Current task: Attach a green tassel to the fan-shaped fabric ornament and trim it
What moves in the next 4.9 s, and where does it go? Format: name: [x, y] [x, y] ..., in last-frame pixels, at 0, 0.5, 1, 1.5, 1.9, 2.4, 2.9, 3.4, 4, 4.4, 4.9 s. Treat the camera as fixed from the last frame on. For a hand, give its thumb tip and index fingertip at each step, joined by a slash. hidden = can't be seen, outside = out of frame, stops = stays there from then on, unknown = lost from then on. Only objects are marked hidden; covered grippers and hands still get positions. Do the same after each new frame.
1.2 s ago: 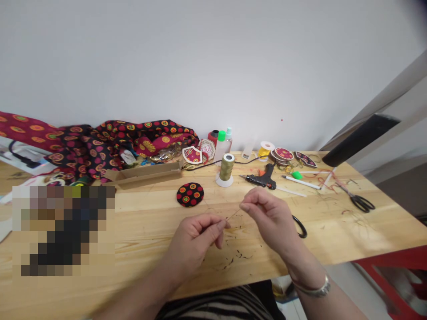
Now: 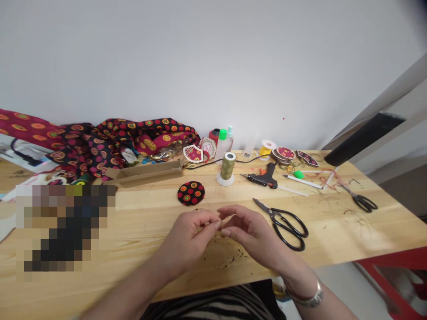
thin strand of gold thread: [221, 224] [216, 213] [222, 227] [220, 231] [218, 233] [217, 235] [218, 237] [219, 237] [218, 237] [219, 228] [219, 234]
left hand: [221, 222]/[225, 237] [202, 209]/[207, 206] [225, 219]/[228, 222] [219, 215]/[221, 216] [220, 216]/[221, 217] [220, 218]/[224, 219] [221, 221]/[225, 225] [217, 216]/[224, 220] [213, 222]/[223, 213] [214, 221]/[215, 238] [223, 224]/[230, 227]
right hand: [222, 229]/[217, 214] [231, 214]/[236, 224] [229, 233]/[228, 244] [226, 240]/[228, 252] [225, 245]/[225, 257] [223, 252]/[222, 262] [224, 254]/[220, 263] [224, 255]/[221, 265] [224, 251]/[222, 261] [228, 231]/[230, 243] [224, 243]/[221, 255]

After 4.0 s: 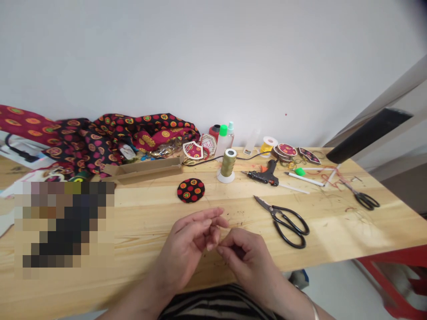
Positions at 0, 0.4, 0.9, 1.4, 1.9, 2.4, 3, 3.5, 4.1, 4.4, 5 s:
large black-handled scissors: [281, 217] [281, 217] [281, 217] [281, 217] [281, 217] [281, 217] [277, 214] [275, 216] [265, 253] [260, 253] [253, 247]
thin strand of gold thread: [219, 235] [219, 226] [219, 231] [217, 233] [217, 234] [219, 233] [217, 219] [218, 219] [218, 222] [220, 228] [219, 228]
left hand: [214, 220]/[224, 211] [214, 219]/[216, 235] [224, 222]/[230, 225] [220, 217]/[225, 220] [221, 217]/[225, 223] [223, 219]/[227, 225] [217, 218]/[219, 224] [217, 222]/[221, 231] [219, 228]/[227, 234] [222, 230]/[231, 241] [220, 231]/[223, 248]
right hand: [224, 248]/[222, 259] [228, 228]/[230, 240] [224, 240]/[221, 252] [222, 241]/[221, 253] [220, 245]/[215, 255] [219, 246]/[214, 257] [276, 217]/[270, 210] [287, 227]/[277, 216] [259, 273]/[258, 263] [249, 273]/[248, 260] [245, 264]/[254, 267]

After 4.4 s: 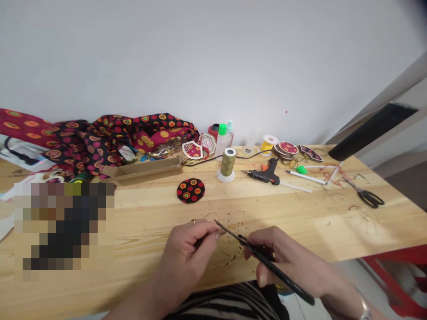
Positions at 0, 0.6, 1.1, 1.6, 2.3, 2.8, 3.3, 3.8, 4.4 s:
large black-handled scissors: [260, 254] [254, 248] [273, 256] [289, 220] [284, 219] [273, 250] [308, 217] stops
thin strand of gold thread: [220, 228] [219, 229] [203, 214] [205, 218] [219, 221] [236, 228] [219, 214] [215, 214] [215, 217]
left hand: [221, 231]/[231, 242] [220, 231]/[223, 249] [196, 215]/[200, 215] [200, 221]/[202, 221] [216, 222]/[219, 237] [235, 226]/[236, 240] [217, 215]/[219, 220] [213, 217]/[216, 222] [213, 218]/[216, 225]
right hand: [250, 275]/[249, 261] [245, 265]/[255, 268] [275, 277]/[280, 268] [295, 224]/[289, 221] [296, 226]/[280, 217] [286, 253]/[267, 249] [312, 220]/[306, 219] [277, 211]/[274, 215] [280, 209]/[276, 213]

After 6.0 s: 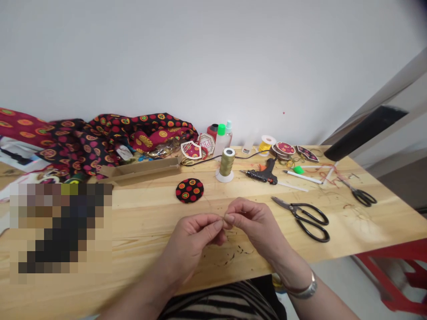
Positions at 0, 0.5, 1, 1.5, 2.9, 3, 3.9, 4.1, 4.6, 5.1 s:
left hand: [225, 222]/[231, 227] [226, 219]/[230, 224] [226, 221]/[228, 231] [228, 223]/[228, 236] [227, 225]/[229, 238] [228, 225]/[228, 240] [229, 227]/[228, 242] [231, 226]/[231, 241] [230, 224]/[235, 229] [233, 229]/[237, 237]
right hand: [224, 216]/[228, 220] [222, 224]/[220, 223] [221, 223]/[224, 211] [223, 225]/[222, 217] [226, 220]/[230, 225] [225, 221]/[230, 226] [225, 227]/[231, 227] [227, 225]/[233, 227] [232, 216]/[237, 220] [229, 216]/[233, 219]

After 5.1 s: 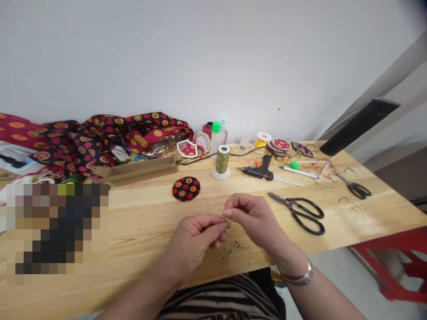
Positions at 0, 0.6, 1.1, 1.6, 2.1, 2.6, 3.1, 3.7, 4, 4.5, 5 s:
thin strand of gold thread: [225, 219] [212, 206] [204, 207] [206, 198] [207, 195] [213, 199] [216, 205] [218, 212] [220, 212] [218, 217] [217, 216]
left hand: [228, 224]/[232, 232] [210, 209]/[213, 206] [199, 203]/[199, 200] [182, 191]/[180, 187] [175, 192]/[176, 187] [182, 211]/[184, 205] [180, 193]/[181, 180] [215, 216]/[226, 208] [215, 219]/[224, 217] [215, 214]/[219, 214] [216, 215]/[217, 212]
right hand: [223, 211]/[228, 214] [214, 200]/[200, 196] [210, 209]/[209, 218] [230, 199]/[232, 207] [238, 191]/[238, 199] [242, 191]/[241, 199] [232, 203]/[230, 212] [224, 209]/[219, 219] [226, 207]/[222, 215] [290, 204]/[289, 202] [304, 212]/[297, 207]

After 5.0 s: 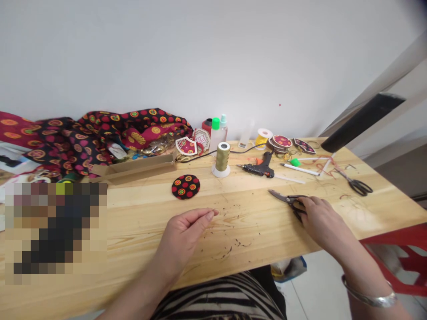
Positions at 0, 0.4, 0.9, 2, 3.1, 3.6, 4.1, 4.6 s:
large black-handled scissors: [296, 205] [285, 203] hidden [239, 238] [242, 251] [269, 240] [271, 206] [277, 209]
thin strand of gold thread: [218, 215] [215, 213] [213, 210] [214, 216] [212, 210] [198, 200] [200, 202] [199, 206]
left hand: [216, 214]/[217, 211] [213, 211]/[216, 208] [211, 208]/[213, 205] [214, 215]/[222, 209] [209, 210]/[213, 207] [195, 202]/[196, 197] [196, 203]/[197, 199] [196, 205]/[199, 202]
right hand: [305, 210]/[298, 204] [289, 211]/[286, 203] unknown

